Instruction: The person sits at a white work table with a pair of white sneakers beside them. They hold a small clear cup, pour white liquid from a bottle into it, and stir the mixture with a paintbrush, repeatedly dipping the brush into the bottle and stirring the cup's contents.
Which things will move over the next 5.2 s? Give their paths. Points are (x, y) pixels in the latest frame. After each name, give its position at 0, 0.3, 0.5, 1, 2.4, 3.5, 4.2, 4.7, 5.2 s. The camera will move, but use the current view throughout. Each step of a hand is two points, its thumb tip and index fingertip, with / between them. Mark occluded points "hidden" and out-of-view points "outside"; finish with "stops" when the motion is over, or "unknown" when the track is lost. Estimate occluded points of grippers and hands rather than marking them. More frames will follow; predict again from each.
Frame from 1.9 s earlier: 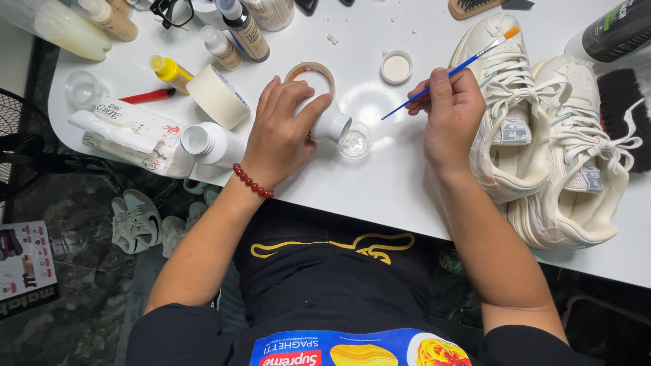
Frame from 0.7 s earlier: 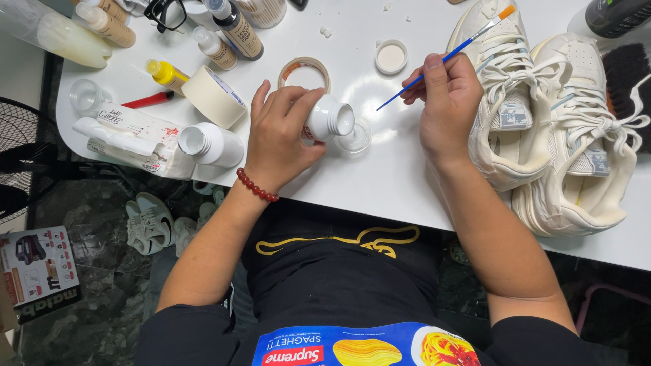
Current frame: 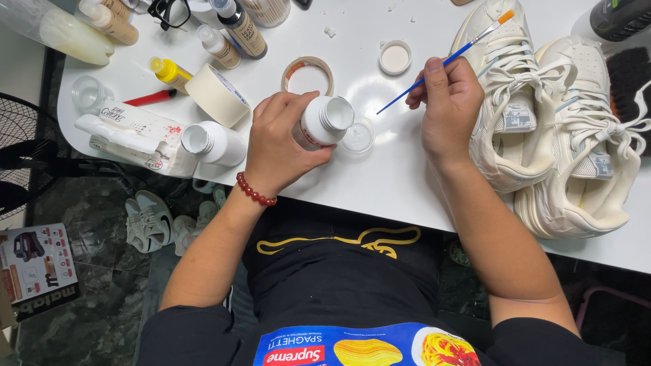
blue paintbrush: (446, 62) (436, 67) (429, 78) (419, 89) (400, 104) (383, 107) (380, 110) (374, 112) (367, 117)
white bottle with red-print label: (320, 123) (323, 123) (323, 125) (328, 128) (330, 126) (256, 40) (289, 15) (300, 24) (300, 24)
left hand: (330, 147)/(318, 96) (331, 149)/(319, 98) (332, 151)/(322, 100) (330, 152)/(326, 100) (332, 149)/(324, 98) (288, 51)/(232, 17) (313, 34)/(267, 1) (361, 154)/(349, 100) (356, 156)/(353, 99)
right hand: (435, 59)/(427, 78) (423, 68)/(415, 79) (409, 80)/(403, 85) (398, 89)/(396, 96) (377, 109)/(381, 114) (369, 110)/(373, 114) (365, 114)/(370, 117) (362, 121)/(369, 121) (360, 125)/(365, 126)

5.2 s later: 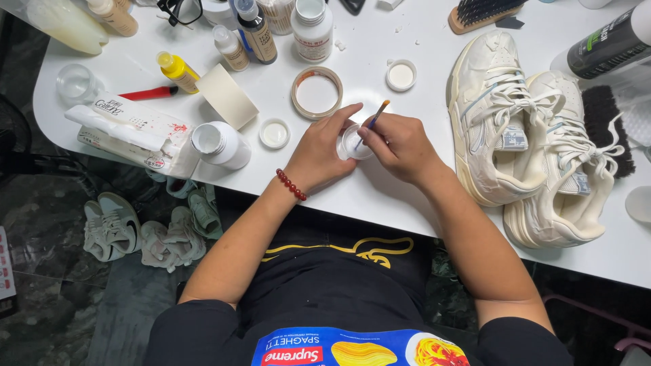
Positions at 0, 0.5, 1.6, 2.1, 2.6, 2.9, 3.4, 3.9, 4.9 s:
blue paintbrush: (372, 123) (380, 123) (385, 135) (387, 133) (394, 127) stops
white plastic bottle: (221, 145) (221, 145) (221, 145) (221, 145) (221, 145) (221, 145) (221, 145) (232, 160) (315, 121)
left hand: (356, 159)/(360, 105) (353, 158)/(360, 105) (353, 156)/(360, 109) (354, 157)/(359, 109) (353, 159)/(358, 111) (354, 160)/(357, 112) (327, 176)/(313, 137) (259, 163)/(212, 139) (298, 135)/(316, 97)
right hand: (365, 130)/(370, 131) (370, 125)/(373, 128) (373, 132)/(374, 135) (376, 130)/(377, 136) (377, 127)/(378, 133) (374, 128)/(374, 134) (380, 127)/(382, 132) stops

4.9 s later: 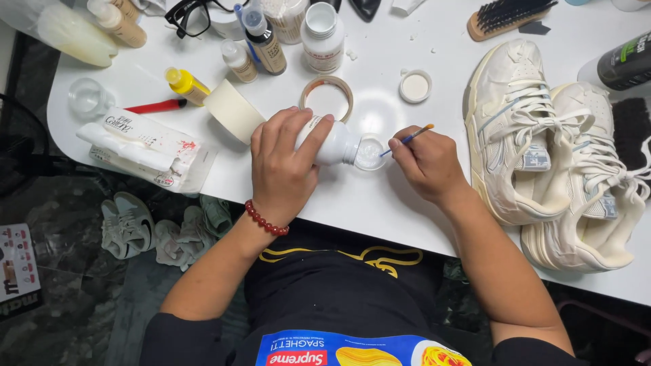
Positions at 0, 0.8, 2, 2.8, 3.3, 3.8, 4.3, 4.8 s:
white plastic bottle: (325, 140) (343, 138) (340, 133) (340, 131) (341, 136) (342, 136) (333, 128) (338, 128)
left hand: (309, 151)/(327, 116) (326, 135)/(350, 116) (321, 136)/(345, 113) (325, 135)/(348, 115) (329, 135)/(351, 116) (330, 136)/(351, 119) (317, 134)/(342, 110) (321, 132)/(347, 111)

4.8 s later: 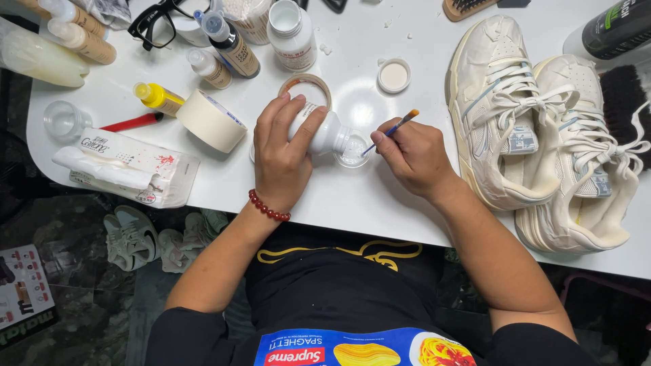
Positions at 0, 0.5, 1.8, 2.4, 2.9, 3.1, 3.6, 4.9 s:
white plastic bottle: (316, 129) (318, 133) (318, 135) (322, 130) (315, 138) (299, 141) (252, 123) (327, 138)
left hand: (300, 134)/(321, 111) (302, 133)/(322, 113) (306, 137)/(322, 117) (307, 137)/(327, 118) (323, 147)/(301, 112) (322, 154)/(280, 108) (297, 149)/(249, 103) (317, 130)/(337, 117)

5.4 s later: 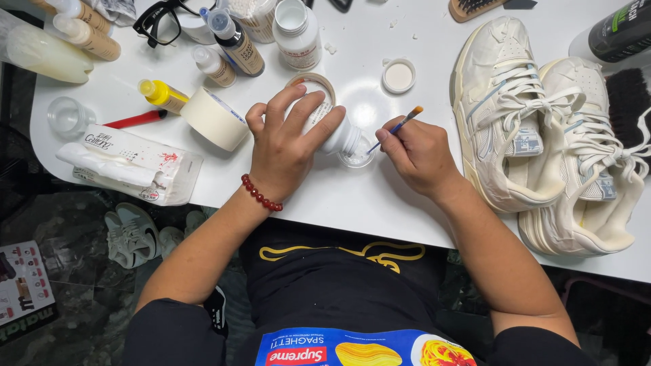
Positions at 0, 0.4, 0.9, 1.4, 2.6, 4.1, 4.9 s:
blue paintbrush: (395, 130) (393, 131) (395, 132) (396, 131) (382, 134) (389, 131) (388, 137)
white plastic bottle: (332, 129) (335, 135) (327, 129) (324, 129) (89, 94) (110, 82) (110, 82)
white bottle cap: (259, 154) (259, 154) (259, 154) (259, 154) (259, 154) (259, 154) (272, 146)
left hand: (319, 123)/(340, 112) (320, 127)/(342, 116) (319, 123)/(338, 112) (308, 138)/(332, 110) (139, 111)/(55, 84) (270, 177)/(258, 140) (276, 159)/(272, 121)
right hand: (380, 134)/(385, 137) (380, 135)/(385, 139) (381, 135)/(386, 139) (381, 134)/(385, 138) (365, 138)/(372, 139) (371, 136)/(378, 137) (370, 141)/(375, 141)

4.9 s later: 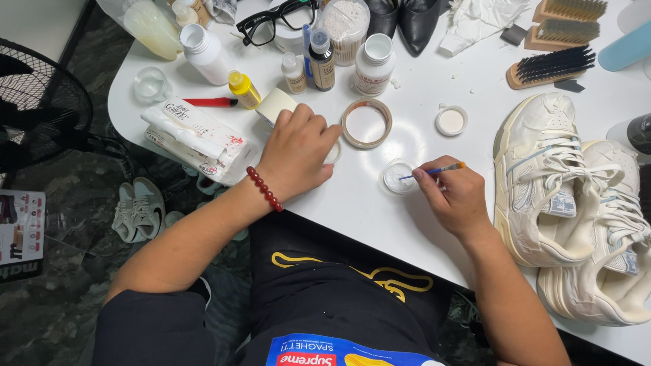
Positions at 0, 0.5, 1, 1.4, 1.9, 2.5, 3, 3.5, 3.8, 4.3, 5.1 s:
blue paintbrush: (432, 172) (435, 172) (434, 174) (433, 173) (431, 174) (428, 179) (429, 183) (429, 182) (440, 168) (444, 167) (413, 167)
white bottle cap: (332, 151) (375, 13) (392, 24) (385, 44) (384, 51) (377, 53) stops
white bottle cap: (451, 121) (451, 121) (451, 121) (451, 121) (451, 121) (451, 121) (457, 105) (199, 47) (205, 42) stops
left hand: (328, 165)/(338, 131) (384, 26)/outside (395, 31)/(376, 12) (387, 60)/(377, 45) (382, 67)/(378, 51) (425, 99)/(450, 78) (440, 120)/(477, 94) (219, 58)/(197, 37) (222, 58)/(199, 47) (216, 57)/(197, 35) (407, 191)/(412, 151)
right hand: (416, 171)/(419, 173) (420, 171)/(422, 174) (420, 172)/(421, 174) (419, 172)/(420, 174) (419, 175)/(421, 177) (416, 180)/(419, 180) (416, 183)/(418, 184) (415, 183)/(418, 184) (423, 174)/(419, 169) (435, 167)/(428, 155) (411, 167)/(412, 161)

